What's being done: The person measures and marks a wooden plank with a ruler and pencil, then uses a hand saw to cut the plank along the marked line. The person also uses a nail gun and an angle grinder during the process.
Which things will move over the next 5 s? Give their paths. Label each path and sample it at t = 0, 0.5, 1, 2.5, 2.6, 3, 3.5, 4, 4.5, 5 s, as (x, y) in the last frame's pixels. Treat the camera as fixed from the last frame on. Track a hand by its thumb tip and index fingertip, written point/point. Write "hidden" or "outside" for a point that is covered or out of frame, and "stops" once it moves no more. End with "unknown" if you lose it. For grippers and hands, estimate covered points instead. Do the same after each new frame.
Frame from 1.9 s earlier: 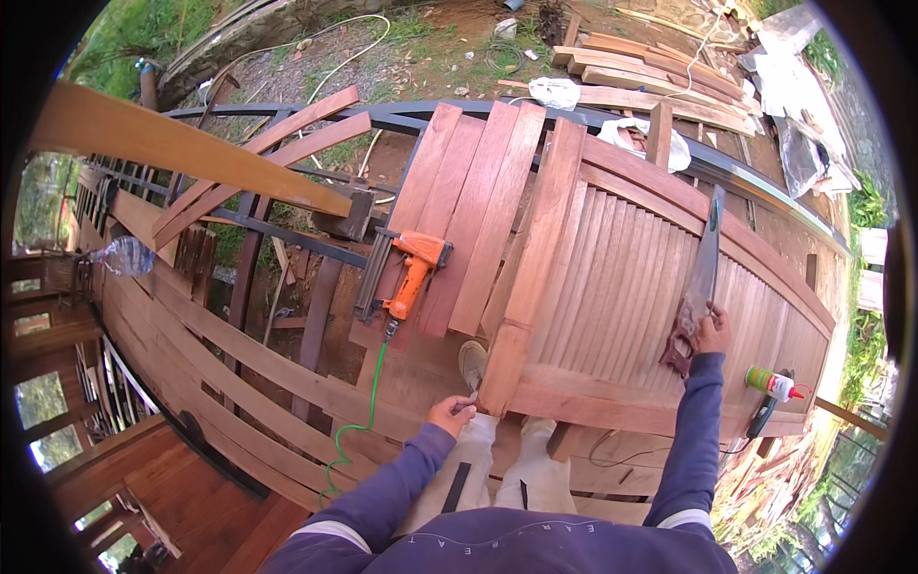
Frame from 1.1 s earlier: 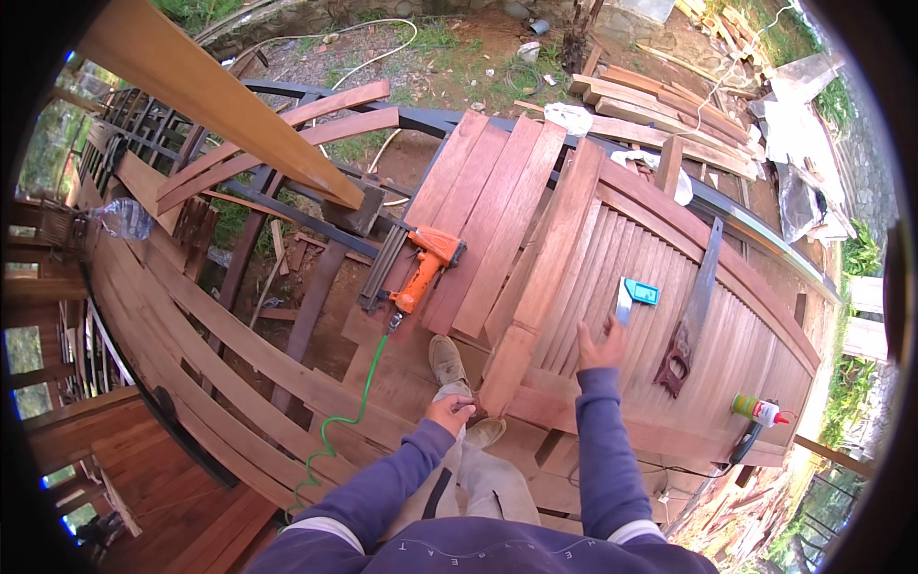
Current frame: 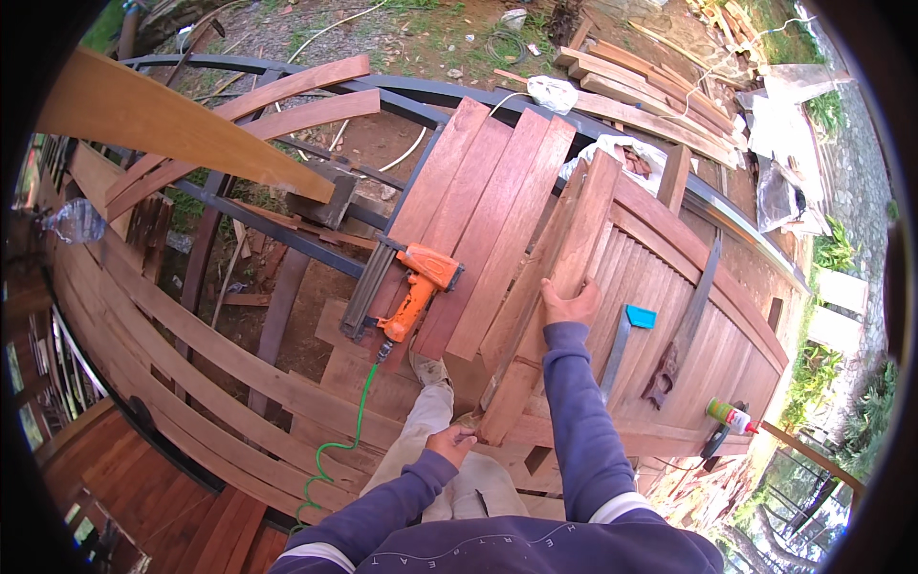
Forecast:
steel try square with blue handle: (621, 342) (621, 342) (621, 342) (429, 464) (431, 437) (511, 316) (582, 313) (579, 277) (589, 276) (565, 269)
long reddish wooden plank: (561, 287) (560, 285) (555, 286) (542, 327) stops
left hand: (473, 439)/(471, 434) (471, 438)/(468, 432) (466, 434)/(464, 427) (419, 478)/(426, 470) (408, 455)/(412, 445) (436, 382)/(440, 374) (470, 376)/(474, 373) (487, 376)/(488, 373) stops
right hand: (546, 282)/(588, 277) (543, 282)/(586, 276) (542, 282)/(582, 276) (561, 490)/(558, 470) (597, 421)/(603, 407) (589, 394)/(597, 387) (594, 390)/(599, 386) (590, 388)/(598, 384) (593, 390)/(600, 385) (565, 402)/(578, 389)

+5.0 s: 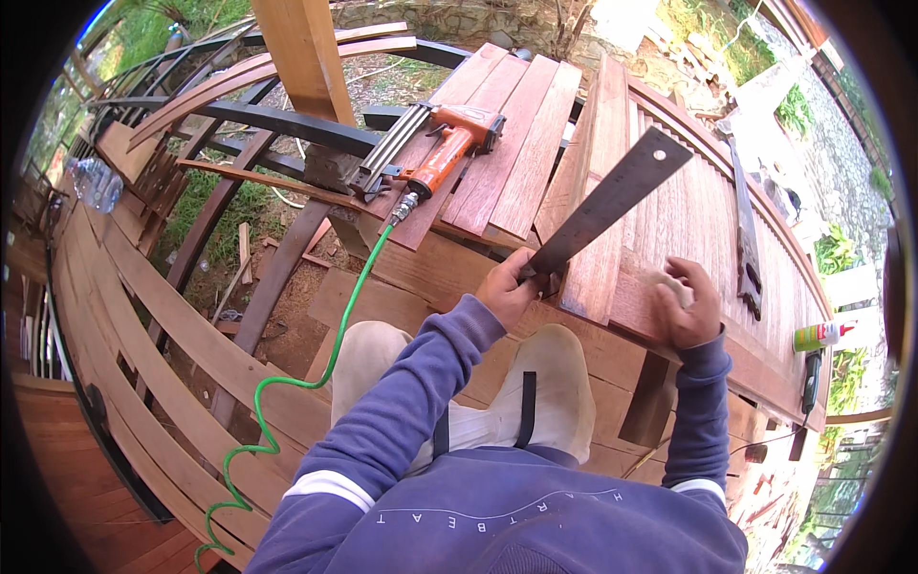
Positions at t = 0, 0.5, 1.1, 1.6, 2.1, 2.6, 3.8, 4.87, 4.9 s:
steel try square with blue handle: (602, 205) (605, 203) (619, 208) (593, 210) (613, 226) (493, 160) (647, 335) (697, 199) (689, 192)
long reddish wooden plank: (605, 161) (605, 161) (605, 161) (605, 161) (605, 161) (605, 161) (605, 161) (592, 174) (589, 173)
left hand: (544, 274)/(550, 265) (545, 277)/(550, 266) (552, 276)/(554, 269) (543, 278)/(547, 269) (550, 284)/(555, 275) (437, 244)/(434, 240) (650, 237)/(670, 231) (578, 242)/(597, 193) (578, 243)/(596, 193)
right hand: (663, 286)/(673, 259) (623, 293)/(631, 254) (628, 292)/(634, 260) (622, 298)/(631, 268) (627, 295)/(637, 265) (637, 275)/(642, 262) (668, 259)/(662, 232) (677, 256)/(670, 243) (674, 259)/(668, 245)

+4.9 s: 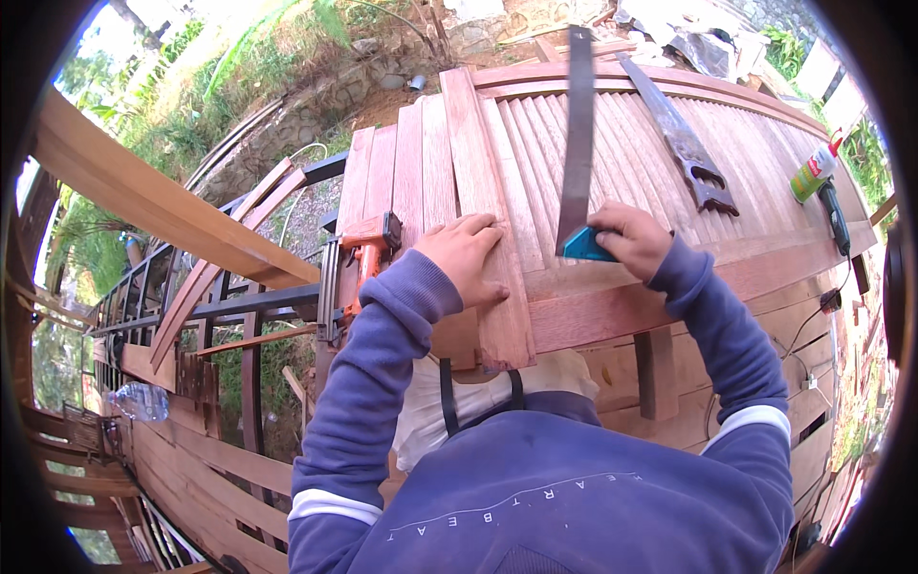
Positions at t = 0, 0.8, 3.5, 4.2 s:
steel try square with blue handle: (578, 161) (524, 221) stops
right hand: (599, 236)/(589, 225) (568, 274)/(564, 269) (551, 268)/(551, 263) (553, 270)/(553, 268)

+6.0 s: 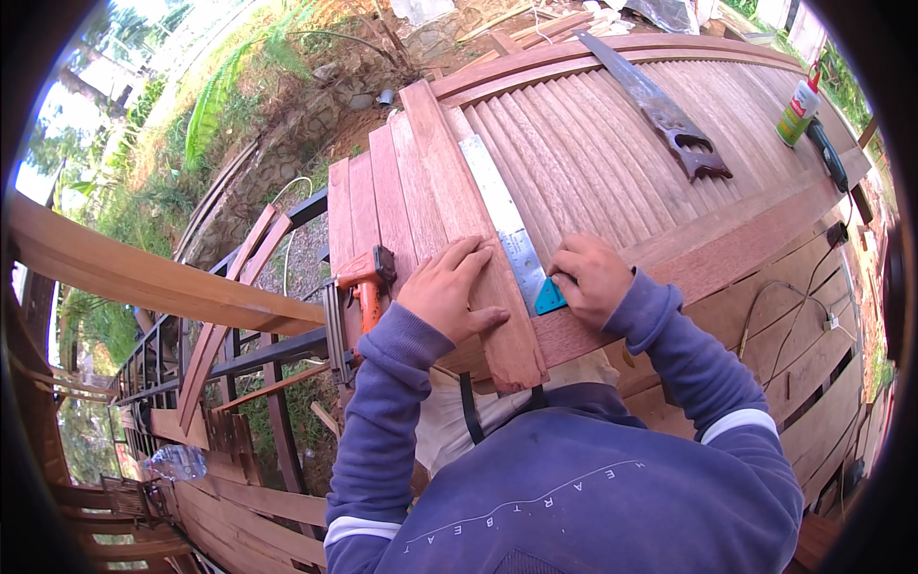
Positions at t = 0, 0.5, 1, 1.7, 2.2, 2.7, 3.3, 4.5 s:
right hand: (561, 276)/(560, 273) (560, 277)/(561, 275) (562, 276)/(563, 272) (560, 277)/(561, 272) (565, 275)/(564, 272) (575, 266)/(571, 264) (577, 263)/(572, 259) (567, 273)/(565, 270)

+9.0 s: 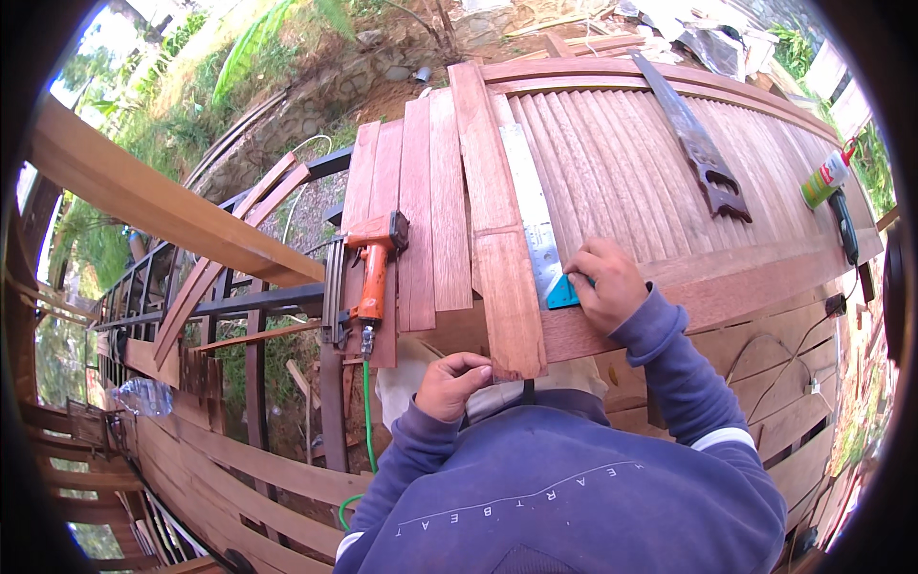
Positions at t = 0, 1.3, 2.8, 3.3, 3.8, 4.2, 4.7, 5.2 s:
steel try square with blue handle: (536, 224) (578, 204) stops
dark pencil: hidden hidden (508, 348) (504, 351) (493, 360) (494, 356) (516, 346) (515, 346)
left hand: (483, 371)/(489, 364) (456, 358)/(469, 348) (498, 363)/(501, 345) (512, 353)/(518, 337) (510, 358)/(519, 343) (513, 353)/(528, 342) (525, 349)/(536, 328) (523, 351)/(532, 332)

